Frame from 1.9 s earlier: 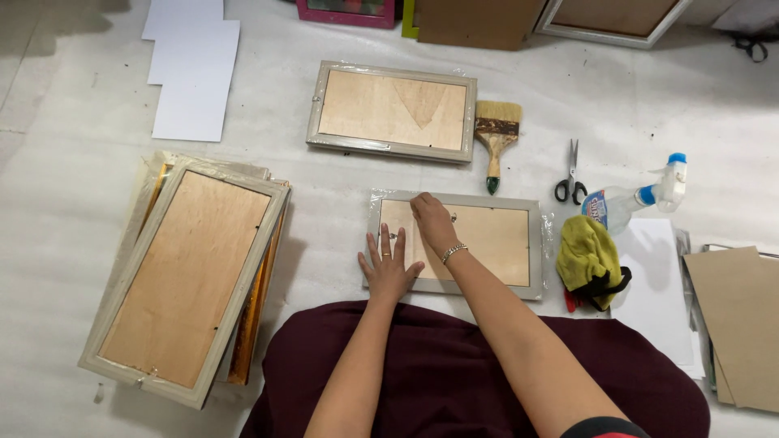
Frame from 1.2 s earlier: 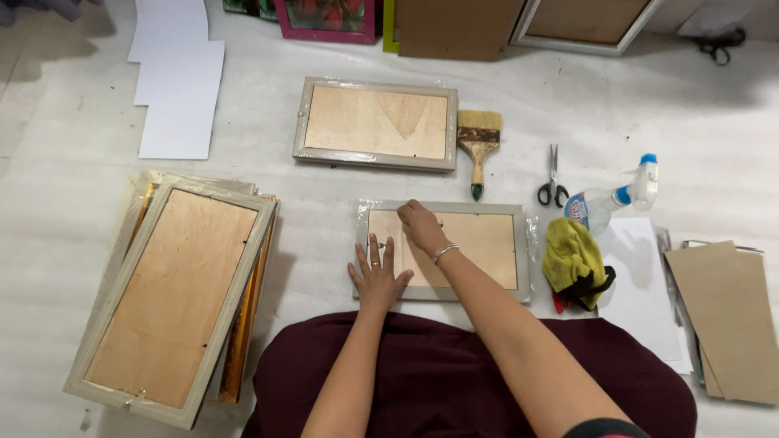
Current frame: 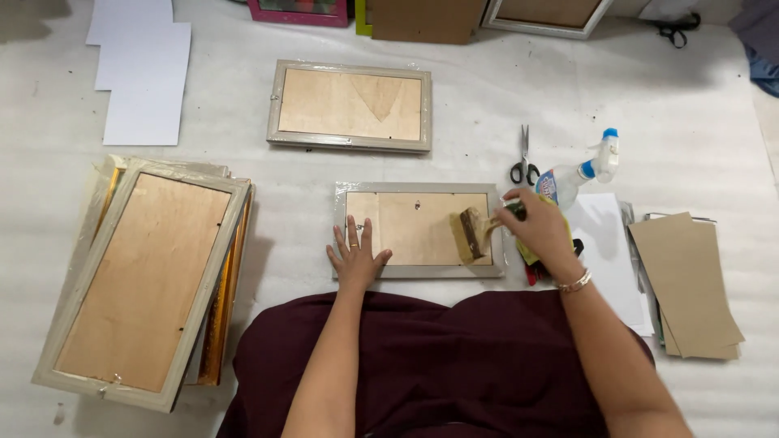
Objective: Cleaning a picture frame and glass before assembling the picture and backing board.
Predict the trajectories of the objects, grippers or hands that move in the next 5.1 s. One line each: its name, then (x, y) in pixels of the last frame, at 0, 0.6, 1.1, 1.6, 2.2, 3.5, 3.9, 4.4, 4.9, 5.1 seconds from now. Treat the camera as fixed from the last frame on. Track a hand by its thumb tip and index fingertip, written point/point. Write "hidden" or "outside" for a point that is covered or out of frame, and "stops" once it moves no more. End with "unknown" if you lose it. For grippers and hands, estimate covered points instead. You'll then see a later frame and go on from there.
wide paintbrush with wooden green-tipped handle: (483, 227) (514, 262) (507, 237) (495, 239) (398, 251) (333, 182) (403, 192) (464, 255) (434, 239) (434, 216)
left hand: (390, 251)/(367, 222) (353, 242)/(309, 230) (350, 242)/(315, 226) (347, 242)/(317, 225) (321, 230)/(314, 225) (328, 232)/(318, 228) stops
right hand: (493, 214)/(504, 203) (486, 268)/(505, 265) (486, 230)/(498, 229) (488, 245)/(490, 235) (387, 262)/(386, 246) (330, 192)/(327, 172) (406, 200)/(405, 187) (460, 267)/(456, 252) (426, 245)/(425, 230) (420, 219)/(422, 206)

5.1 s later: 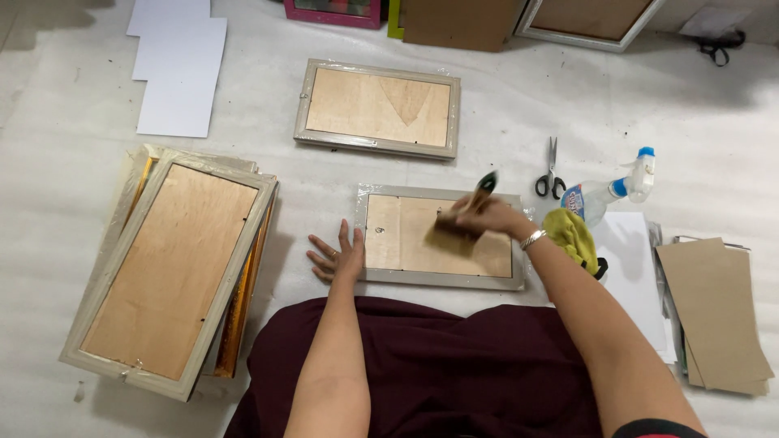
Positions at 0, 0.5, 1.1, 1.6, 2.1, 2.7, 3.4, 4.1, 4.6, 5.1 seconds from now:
wide paintbrush with wooden green-tipped handle: (463, 219) (417, 237) (396, 240) (383, 243) (375, 180) (536, 199) (494, 226) (408, 242) (481, 242) (428, 253)
right hand: (449, 221)/(450, 208) (408, 244)/(406, 228) (385, 246)/(382, 234) (372, 245)/(373, 236) (360, 181)/(370, 161) (526, 191)/(529, 194) (484, 220)/(494, 213) (398, 241)/(404, 227) (474, 242)/(478, 227) (423, 251)/(427, 236)

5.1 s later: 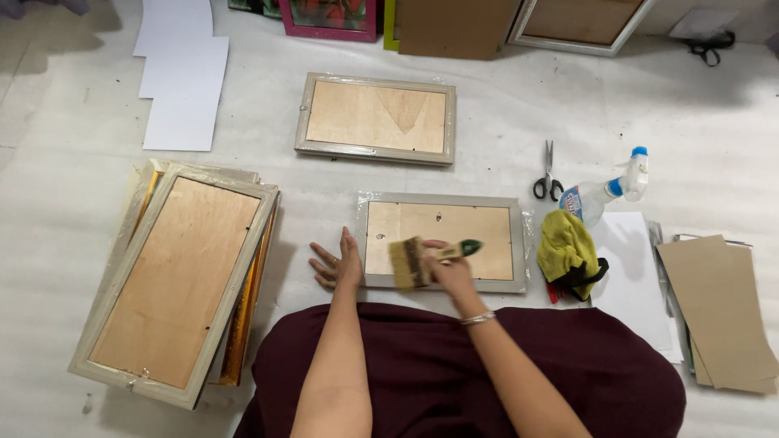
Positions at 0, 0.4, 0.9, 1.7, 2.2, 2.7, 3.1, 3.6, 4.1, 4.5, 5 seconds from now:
wide paintbrush with wooden green-tipped handle: (426, 258) (547, 245) (543, 184) (437, 231) (425, 205) (418, 174) (392, 214) (497, 172) (511, 124) (509, 141) (512, 148)
left hand: (349, 232)/(342, 228) (351, 233)/(342, 229) (355, 233)/(342, 229) (357, 234)/(344, 230) (352, 233)/(342, 229) (347, 232)/(341, 228) (347, 234)/(342, 228) (351, 235)/(343, 229) (353, 234)/(342, 230) (361, 234)/(344, 229) (364, 237)/(350, 228)
right hand: (421, 256)/(424, 242) (534, 246)/(541, 235) (529, 185)/(540, 174) (431, 229)/(434, 222) (414, 199)/(423, 208) (408, 179)/(414, 169) (386, 204)/(394, 202) (514, 164)/(514, 160) (506, 152)/(503, 138) (505, 188)/(505, 164) (506, 229)/(516, 229)

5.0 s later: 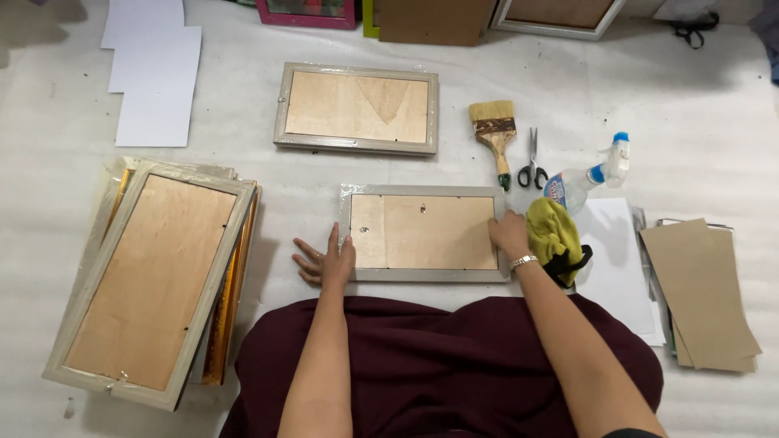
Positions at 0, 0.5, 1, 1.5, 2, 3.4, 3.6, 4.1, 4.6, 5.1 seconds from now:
wide paintbrush with wooden green-tipped handle: (495, 137) (495, 137) (495, 137) (495, 137) (495, 137) (498, 138) (505, 137) (533, 211) (540, 210) (521, 194)
gold picture frame with plywood backing and THANIA print: (425, 234) (422, 237) (439, 197) (429, 238) (422, 236) stops
left hand: (349, 233)/(335, 223) (340, 236)/(331, 227) (330, 198)/(332, 187) (327, 228)/(330, 231) (339, 236)/(334, 236) (342, 232)/(308, 230) stops
right hand: (493, 221)/(504, 221) (511, 222)/(516, 213) (536, 200)/(537, 193) (523, 233)/(522, 235) (501, 248)/(504, 247) (487, 189)/(495, 177) (509, 160)/(511, 158) (540, 198)/(557, 188) (520, 213)/(529, 197) (505, 195)/(518, 180)

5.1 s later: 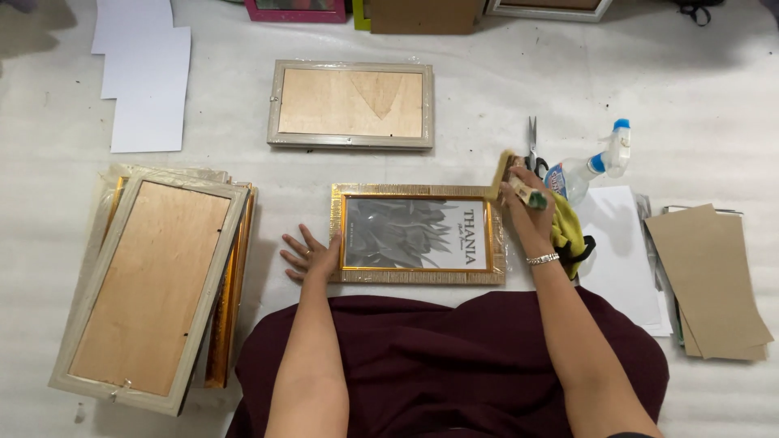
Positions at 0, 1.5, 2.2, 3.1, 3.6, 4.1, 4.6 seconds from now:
wide paintbrush with wooden green-tipped handle: (514, 183) (363, 248) (368, 189) (493, 197) (488, 182) (438, 196) (388, 220)
right hand: (498, 184)/(511, 168) (353, 255)/(357, 239) (356, 187)/(369, 183) (494, 203)/(495, 191) (480, 185)/(485, 172) (428, 197)/(433, 184) (380, 222)/(380, 210)

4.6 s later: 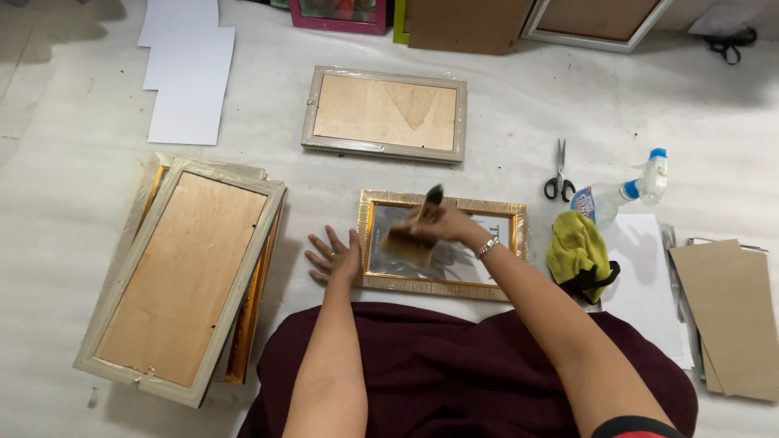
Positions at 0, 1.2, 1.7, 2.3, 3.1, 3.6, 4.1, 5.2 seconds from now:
wide paintbrush with wooden green-tipped handle: (416, 230) (390, 211) (392, 259) (440, 237) (518, 197) (546, 195) (536, 220) (550, 209)
right hand: (408, 231)/(408, 220) (381, 204)/(388, 202) (385, 255)/(387, 249) (437, 234)/(438, 223) (512, 202)/(516, 193) (530, 200)/(541, 184) (528, 225)/(537, 214) (539, 207)/(541, 210)

